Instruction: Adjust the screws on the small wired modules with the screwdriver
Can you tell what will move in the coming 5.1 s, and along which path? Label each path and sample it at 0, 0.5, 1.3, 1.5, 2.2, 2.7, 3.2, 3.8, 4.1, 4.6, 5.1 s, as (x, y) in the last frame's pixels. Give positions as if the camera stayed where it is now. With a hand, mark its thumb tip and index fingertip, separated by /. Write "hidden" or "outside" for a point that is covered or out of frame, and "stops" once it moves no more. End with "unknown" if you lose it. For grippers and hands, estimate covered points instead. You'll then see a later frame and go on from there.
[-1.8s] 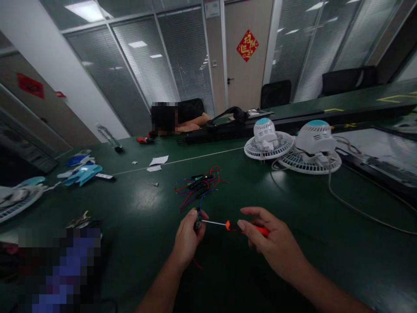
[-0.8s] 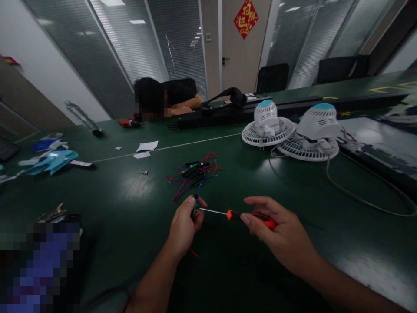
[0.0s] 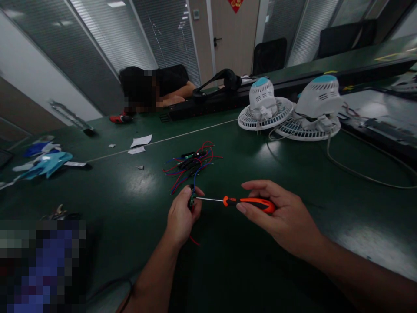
right hand: (240, 203)/(240, 189) (251, 194)/(236, 187) (244, 201)/(239, 184) (244, 203)/(240, 185) (249, 196)/(238, 183) (242, 200)/(239, 181) (242, 206)/(241, 180) (242, 208)/(242, 181) (242, 205)/(243, 181) (242, 205)/(242, 182) (249, 201)/(241, 182)

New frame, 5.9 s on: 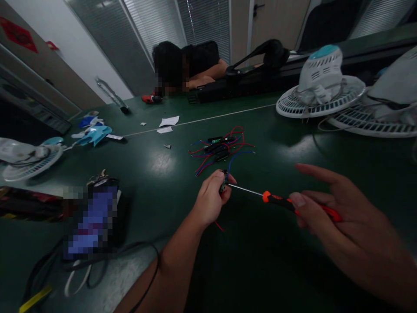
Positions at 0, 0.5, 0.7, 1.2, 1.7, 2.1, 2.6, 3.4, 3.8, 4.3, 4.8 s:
right hand: (292, 195)/(292, 170) (295, 196)/(284, 174) (293, 198)/(282, 185) (291, 198)/(295, 169) (314, 194)/(291, 172) (293, 198)/(287, 172) (290, 200)/(289, 171) (299, 195)/(286, 177) (294, 200)/(288, 175) (289, 202)/(291, 174) (307, 195)/(291, 173)

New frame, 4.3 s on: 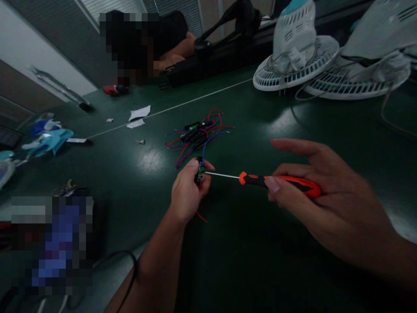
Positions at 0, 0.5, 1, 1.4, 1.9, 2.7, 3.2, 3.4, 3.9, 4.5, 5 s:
right hand: (266, 180)/(267, 149) (283, 169)/(267, 148) (273, 172)/(264, 149) (271, 177)/(267, 147) (267, 179)/(265, 146) (272, 173)/(259, 155) (267, 178)/(263, 149) (265, 178)/(258, 159) (266, 180)/(265, 184) (274, 171)/(266, 146) (276, 169)/(265, 146)

